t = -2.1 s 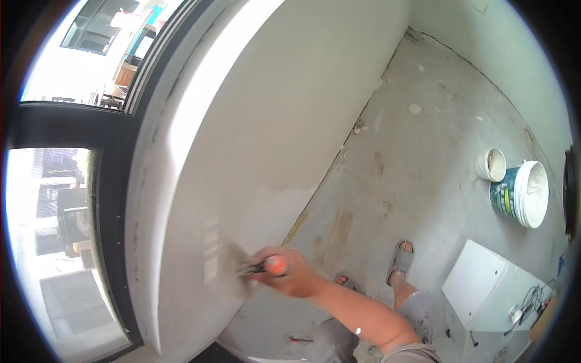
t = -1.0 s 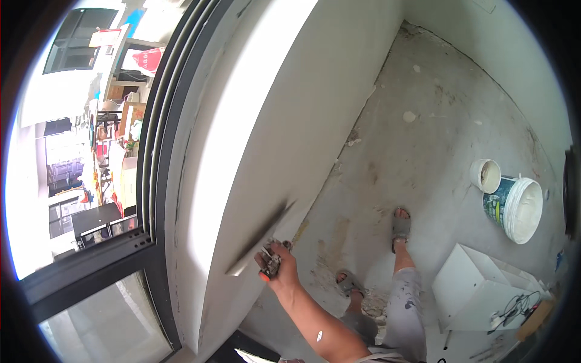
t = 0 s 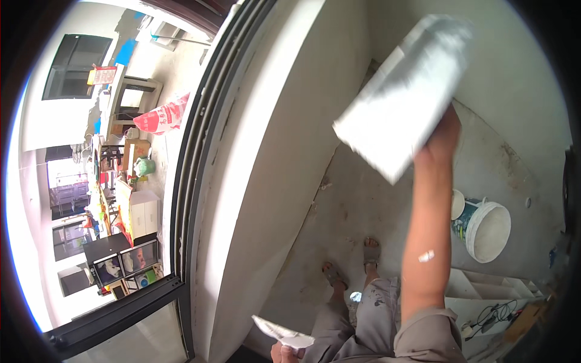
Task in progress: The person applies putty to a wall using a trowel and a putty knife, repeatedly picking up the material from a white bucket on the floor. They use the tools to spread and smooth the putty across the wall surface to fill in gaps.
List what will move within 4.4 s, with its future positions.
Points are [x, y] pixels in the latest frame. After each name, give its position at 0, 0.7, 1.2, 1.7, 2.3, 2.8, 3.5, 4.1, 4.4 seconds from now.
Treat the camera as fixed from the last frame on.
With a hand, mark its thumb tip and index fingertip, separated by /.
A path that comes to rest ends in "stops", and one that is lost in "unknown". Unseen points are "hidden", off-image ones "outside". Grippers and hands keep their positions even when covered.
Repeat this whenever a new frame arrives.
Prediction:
rectangular steel trowel with black and orange handle: [404, 98] [432, 302] [463, 303] [516, 252] [541, 227] [477, 319] [436, 320] [441, 329] [476, 331]
wide putty knife: [283, 334] [358, 325] [469, 316] [491, 271] [495, 186] [498, 229] [473, 218] [482, 218] [494, 250]
left hand: [280, 342]/[298, 336] [335, 344]/[326, 332] [444, 339]/[438, 325] [476, 311]/[461, 291] [484, 215]/[462, 213] [489, 243]/[479, 236] [475, 222]/[472, 228] [479, 233]/[476, 235] [489, 262]/[480, 265]
right hand: [438, 89]/[422, 75] [436, 302]/[440, 295] [462, 312]/[467, 309] [513, 274]/[516, 262] [524, 264]/[535, 255] [468, 327]/[472, 325] [435, 326]/[431, 329] [436, 334]/[434, 336] [472, 340]/[473, 342]

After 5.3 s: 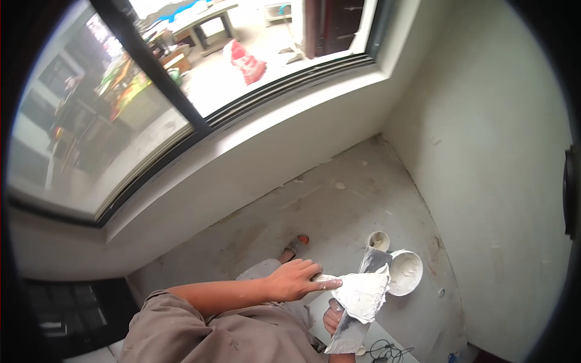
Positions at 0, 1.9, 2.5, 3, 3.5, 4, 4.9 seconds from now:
rectangular steel trowel with black and orange handle: [358, 309] [250, 236] [249, 219] [244, 213] [236, 205] [197, 228] [226, 214]
wide putty knife: [359, 292] [185, 244] [179, 246] [184, 248] [186, 247] [177, 247] [176, 246]
left hand: [313, 279]/[341, 283] [175, 234]/[171, 233] [169, 241]/[166, 241] [169, 246]/[167, 246] [170, 245]/[168, 244] [169, 240]/[167, 239] [163, 242]/[162, 242]
right hand: [361, 302]/[345, 297] [250, 231]/[246, 228] [252, 220]/[250, 216] [249, 213]/[249, 214] [240, 208]/[241, 207] [202, 230]/[203, 227] [229, 215]/[230, 217]

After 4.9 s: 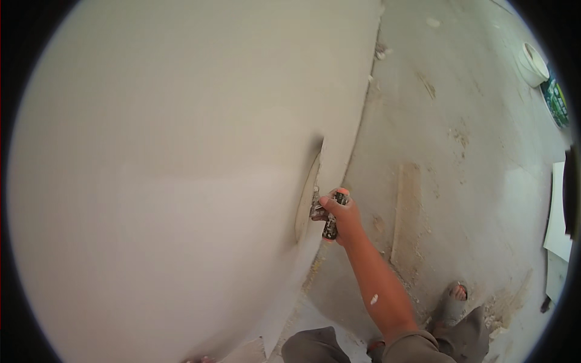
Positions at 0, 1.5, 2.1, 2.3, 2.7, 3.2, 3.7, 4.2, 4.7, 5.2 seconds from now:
rectangular steel trowel with black and orange handle: [313, 198] [320, 238] [157, 303] [172, 252] [390, 164] [354, 96] [324, 193] [302, 292] [293, 299] [306, 238]
wide putty knife: [247, 352] [229, 334] [249, 362] [251, 356] [230, 329] [215, 322] [218, 316] [227, 324] [343, 347] [328, 353]
left hand: [208, 359]/[206, 360] [201, 325]/[205, 324] [223, 346]/[225, 343] [222, 340]/[223, 337] [189, 322]/[187, 322] [173, 324]/[161, 324] [171, 318]/[156, 320] [188, 317]/[174, 312] outside outside
right hand: [323, 196]/[327, 198] [319, 243]/[322, 239] [152, 317]/[161, 297] [188, 271]/[198, 261] [392, 166]/[392, 165] [369, 105]/[364, 98] [339, 199]/[336, 191] [300, 290]/[300, 283] [294, 298]/[294, 291] [311, 230]/[307, 229]

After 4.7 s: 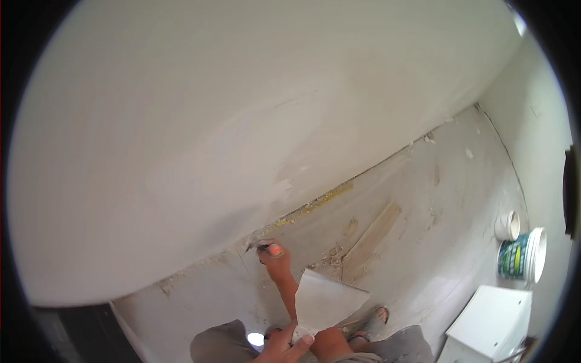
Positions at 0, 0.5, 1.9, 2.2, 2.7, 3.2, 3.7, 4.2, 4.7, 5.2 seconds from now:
rectangular steel trowel with black and orange handle: [260, 246] [313, 203] [419, 190] [396, 188] [382, 166] [460, 53] [415, 236] [374, 193] [366, 177] [430, 98]
wide putty knife: [322, 304] [308, 304] [430, 214] [393, 204] [381, 231] [375, 254] [348, 266] [325, 265] [332, 268] [348, 266]
left hand: [305, 331]/[305, 329] [297, 342]/[308, 336] [417, 240]/[405, 244] [395, 220]/[387, 230] [386, 247]/[386, 261] [370, 280]/[372, 283] [342, 289]/[347, 291] [335, 278]/[341, 286] [335, 281]/[342, 285] [344, 285]/[351, 293]
right hand: [261, 246]/[264, 239] [324, 200]/[320, 196] [419, 211]/[417, 205] [398, 190]/[397, 188] [387, 166]/[387, 165] [478, 57]/[470, 52] [421, 245]/[414, 231] [376, 196]/[377, 194] [372, 176]/[372, 175] [445, 97]/[441, 95]

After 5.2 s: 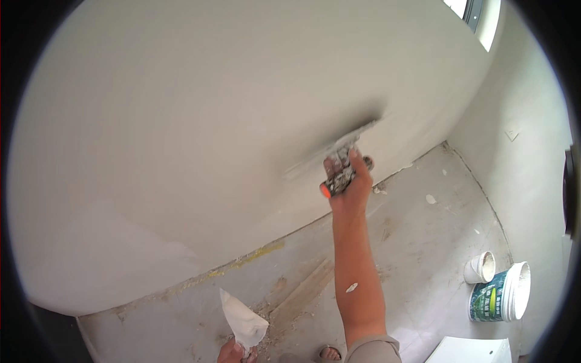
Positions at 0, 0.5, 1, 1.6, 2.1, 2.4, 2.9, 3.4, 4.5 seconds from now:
rectangular steel trowel with black and orange handle: [334, 152] [176, 205] [164, 191] [247, 195] [280, 262] [345, 282] [310, 239] [297, 218] [196, 360]
wide putty knife: [243, 323] [203, 327] [222, 319] [231, 312] [241, 318] [284, 318] [222, 334] [207, 344] outside
left hand: [234, 339]/[248, 347] [207, 348]/[229, 351] [217, 345]/[237, 347] [224, 334]/[243, 340] [232, 337]/[249, 343] [260, 335]/[269, 335] [227, 346]/[233, 347] [205, 361]/[224, 358] outside
right hand: [354, 148]/[352, 146] [210, 235]/[226, 217] [207, 209]/[212, 195] [292, 181]/[283, 183] [297, 265]/[293, 260] [301, 294]/[297, 283] [311, 241]/[314, 241] [298, 222]/[301, 223] [204, 352]/[199, 341]

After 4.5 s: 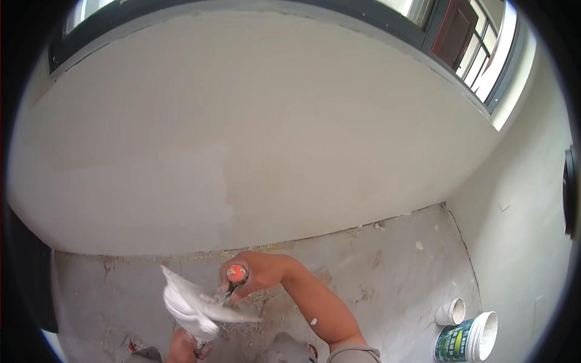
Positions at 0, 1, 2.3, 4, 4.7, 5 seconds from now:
rectangular steel trowel with black and orange handle: [222, 304] [257, 249] [177, 256] [558, 215] [538, 285] [537, 247]
wide putty knife: [189, 309] [184, 322] [151, 310] [549, 175] [549, 233] [535, 228]
left hand: [186, 333]/[205, 336] [187, 336]/[196, 339] [131, 331]/[156, 335] [559, 146]/[550, 184] [555, 239]/[547, 237] [541, 241]/[537, 241]
right hand: [236, 295]/[232, 287] [260, 251]/[264, 252] [163, 290]/[146, 266] [556, 201]/[547, 202] [546, 279]/[530, 289] [544, 253]/[532, 259]

